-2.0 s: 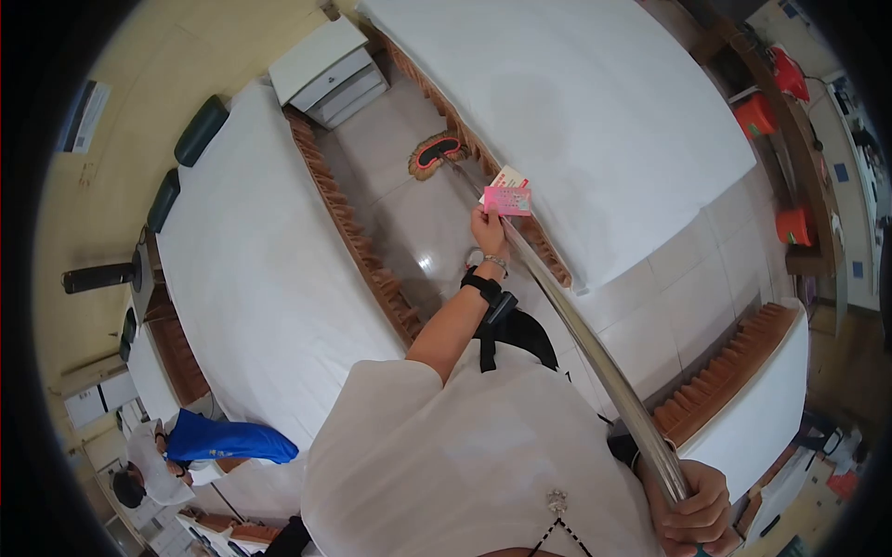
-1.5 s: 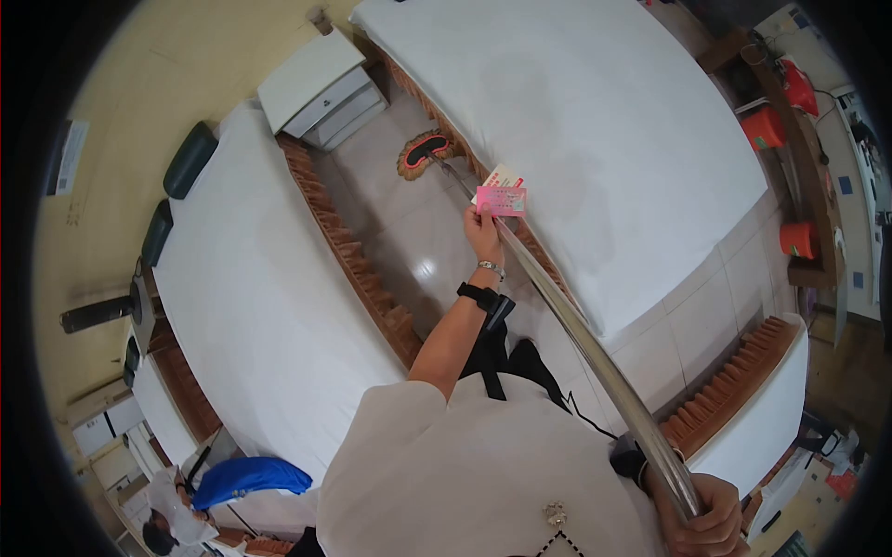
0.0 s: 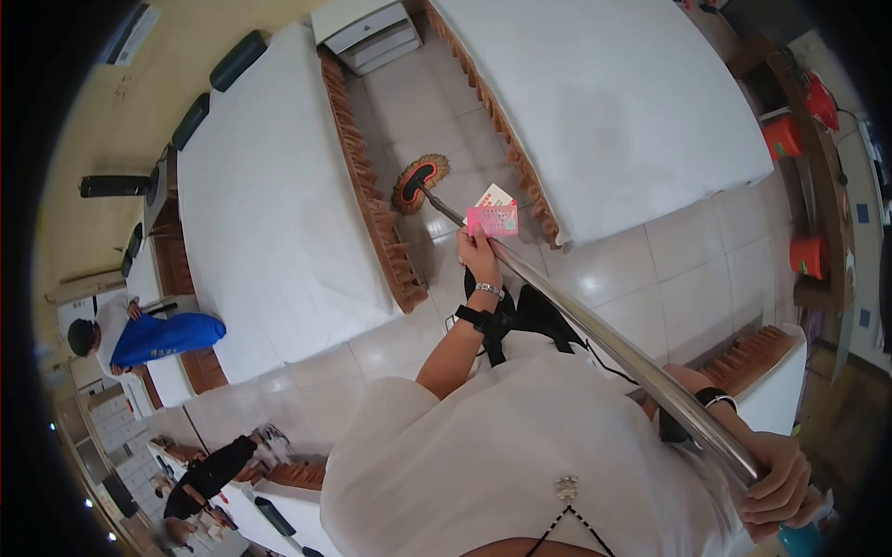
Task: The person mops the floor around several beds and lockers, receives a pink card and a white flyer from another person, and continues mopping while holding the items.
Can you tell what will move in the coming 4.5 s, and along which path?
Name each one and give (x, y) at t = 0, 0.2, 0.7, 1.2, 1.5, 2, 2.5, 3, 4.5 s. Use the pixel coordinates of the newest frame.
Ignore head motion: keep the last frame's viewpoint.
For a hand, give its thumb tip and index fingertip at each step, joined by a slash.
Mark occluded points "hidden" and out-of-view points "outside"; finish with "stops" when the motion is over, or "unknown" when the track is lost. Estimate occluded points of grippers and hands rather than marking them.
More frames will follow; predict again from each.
mop with metal handle and orange head: (541, 284) (518, 266) (392, 155) (452, 212) (596, 344) (656, 446) (610, 513) (616, 513) (509, 535)
pink card and white flyer: (492, 214) (478, 202) (397, 143) (421, 163) (508, 234) (575, 328) (563, 416) (570, 417) (462, 511)
left hand: (476, 225)/(480, 229) (461, 215)/(465, 221) (383, 155)/(389, 160) (409, 178)/(415, 185) (492, 246)/(496, 250) (559, 342)/(560, 344) (548, 427)/(554, 425) (552, 424)/(561, 424) (463, 530)/(469, 512)
right hand: (763, 541)/(783, 516) (750, 538)/(775, 509) (630, 302)/(670, 263) (713, 491)/(748, 450) (772, 553)/(787, 531) unknown

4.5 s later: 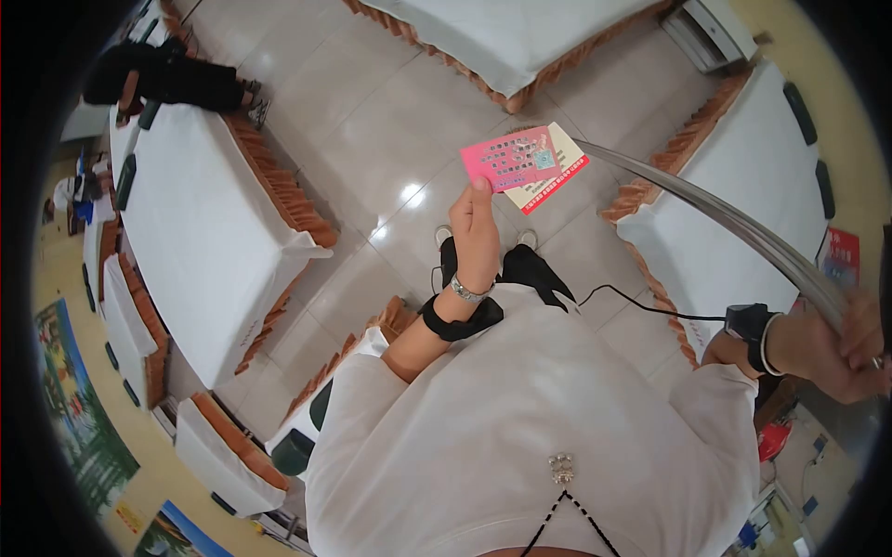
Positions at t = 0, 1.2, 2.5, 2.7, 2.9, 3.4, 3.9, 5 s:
mop with metal handle and orange head: (694, 196) (339, 69) outside outside outside outside outside outside
pink card and white flyer: (524, 164) (284, 139) outside outside outside outside outside outside
left hand: (478, 183)/(504, 181) (260, 164)/(284, 156) (301, 10)/(316, 10) (290, 2)/(303, 2) outside outside outside outside

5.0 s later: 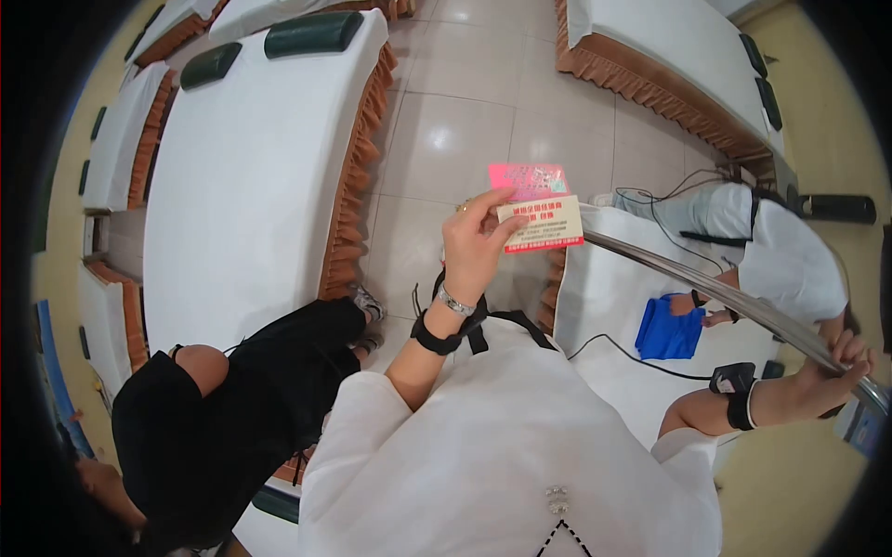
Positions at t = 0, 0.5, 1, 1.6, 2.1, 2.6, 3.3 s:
mop with metal handle and orange head: (697, 281) (672, 95) (638, 24) outside outside outside outside
pink card and white flyer: (537, 209) (420, 87) (417, 42) outside outside outside outside
left hand: (521, 218)/(510, 191) (401, 93)/(397, 93) (397, 45)/(395, 43) outside outside outside outside

